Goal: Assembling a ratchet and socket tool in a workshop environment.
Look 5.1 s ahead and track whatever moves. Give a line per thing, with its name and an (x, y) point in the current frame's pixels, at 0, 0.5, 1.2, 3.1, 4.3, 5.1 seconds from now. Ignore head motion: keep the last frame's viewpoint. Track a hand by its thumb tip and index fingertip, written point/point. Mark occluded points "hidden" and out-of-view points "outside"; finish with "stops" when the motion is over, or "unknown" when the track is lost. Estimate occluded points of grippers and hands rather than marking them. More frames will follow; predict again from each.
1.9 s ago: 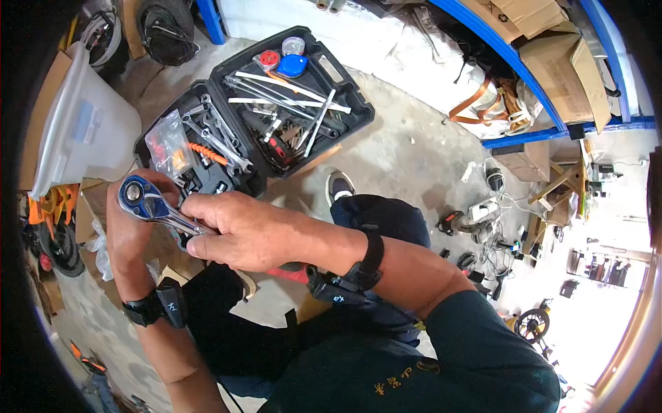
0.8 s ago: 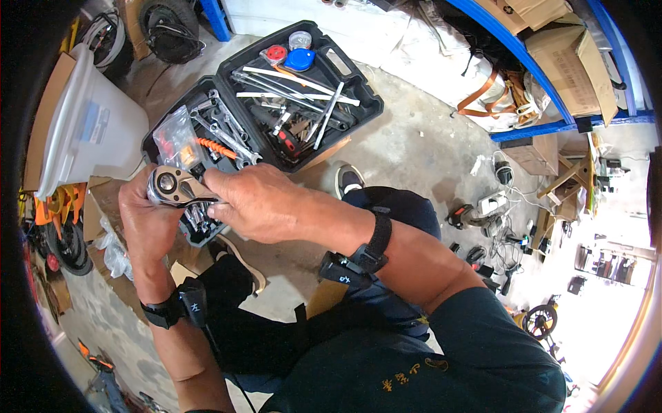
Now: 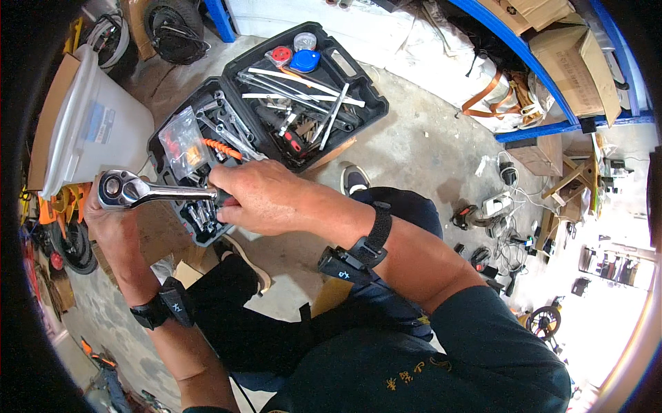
chrome ratchet wrench with red and black grip: (191, 193) (186, 209) (183, 234) (205, 147) (209, 196) (208, 203)
left hand: (132, 184)/(127, 180) (129, 180)/(124, 181) (142, 170)/(132, 182) unknown
right hand: (226, 213)/(233, 193) (221, 227)/(227, 207) (216, 278)/(221, 254) (256, 182)/(249, 173) (232, 232)/(235, 215) (227, 238)/(232, 220)

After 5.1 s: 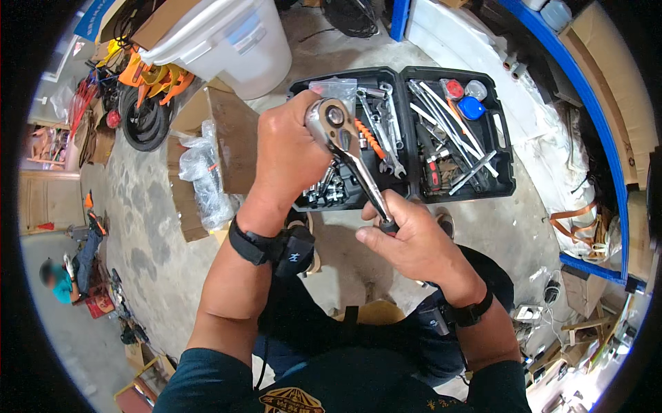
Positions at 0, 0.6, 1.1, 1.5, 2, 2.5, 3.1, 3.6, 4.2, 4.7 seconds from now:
chrome ratchet wrench with red and black grip: (372, 191) (394, 196) (389, 196) (403, 196) (427, 210) (425, 211) (427, 207) (431, 209) (423, 210) (422, 208)
left hand: (345, 122)/(327, 120) (362, 153)/(345, 146) (364, 144)/(345, 141) (371, 164)/(362, 155) (397, 160)/(394, 130) (388, 164)/(380, 139) (387, 163)/(381, 135) (392, 161)/(385, 134) (393, 167)/(387, 140) (394, 160)/(390, 136)
right hand: (367, 231)/(378, 217) (390, 225)/(408, 214) (383, 232)/(399, 217) (396, 210)/(397, 156) (419, 181)/(427, 138) (417, 182)/(422, 137) (419, 181)/(426, 134) (420, 182)/(429, 135) (417, 183)/(425, 139) (420, 177)/(419, 147)

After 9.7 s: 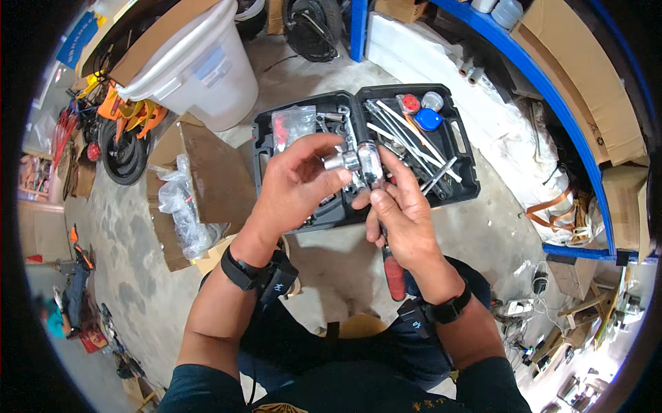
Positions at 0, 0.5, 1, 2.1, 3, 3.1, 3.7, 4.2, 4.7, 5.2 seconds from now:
chrome ratchet wrench with red and black grip: (383, 221) (382, 224) (381, 222) (332, 172) (282, 204) (283, 204) (330, 165) (382, 176) (332, 157) (261, 196)
left hand: (344, 175)/(339, 150) (345, 179)/(341, 154) (345, 184)/(340, 154) (286, 146)/(288, 140) (254, 117)/(245, 123) (255, 116)/(247, 123) (276, 143)/(274, 136) (341, 234)/(327, 214) (274, 154)/(273, 146) (245, 125)/(245, 123)
right hand: (375, 195)/(381, 154) (376, 194)/(381, 154) (372, 200)/(375, 158) (380, 207)/(386, 171) (316, 291)/(331, 245) (317, 292)/(333, 246) (392, 206)/(393, 171) (434, 169)/(437, 141) (402, 181)/(403, 162) (304, 274)/(316, 242)

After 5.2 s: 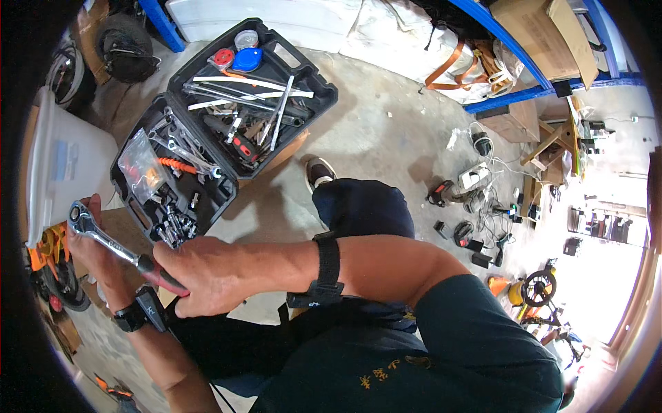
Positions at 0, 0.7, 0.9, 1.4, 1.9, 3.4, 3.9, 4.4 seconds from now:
chrome ratchet wrench with red and black grip: (124, 253) (141, 204) (154, 182) (195, 167) (183, 162) (115, 182) (143, 203) (134, 235)
left hand: (90, 202)/(90, 199) (96, 205)/(94, 198) (115, 209)/(109, 206) (199, 281)/(197, 251) (176, 237)/(165, 219) (173, 208)/(165, 201) (135, 213)/(125, 199) (76, 214)/(76, 205)
right hand: (186, 297)/(178, 262) (206, 209)/(194, 194) (217, 172)/(200, 166) (229, 133)/(217, 124) (229, 132)/(216, 124) (155, 293)/(119, 229) (140, 209)/(134, 187) (161, 264)/(180, 245)

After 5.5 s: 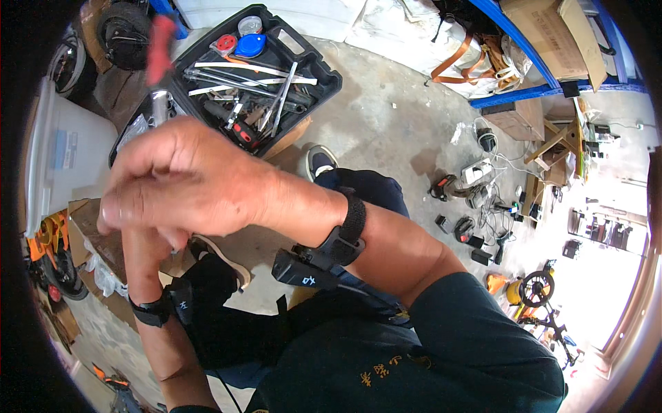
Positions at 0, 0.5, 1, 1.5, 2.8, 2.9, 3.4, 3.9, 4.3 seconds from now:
chrome ratchet wrench with red and black grip: (160, 108) (166, 226) (137, 288) (110, 245) (128, 219) (129, 246) (113, 263) (101, 145) (165, 245)
left hand: (171, 192)/(162, 176) (100, 209)/(93, 203) (113, 196)/(108, 196) (153, 214)/(141, 178) (72, 203)/(72, 197) (80, 197)/(79, 197) (151, 199)/(146, 194) (148, 187)/(153, 191) (116, 205)/(104, 205)
right hand: (114, 221)/(123, 227) (188, 193)/(183, 188) (184, 299)/(170, 306) (152, 295)/(130, 299) (152, 237)/(171, 225) (164, 279)/(175, 260) (164, 338)/(136, 310) (118, 238)/(104, 212) (128, 163)/(123, 152)

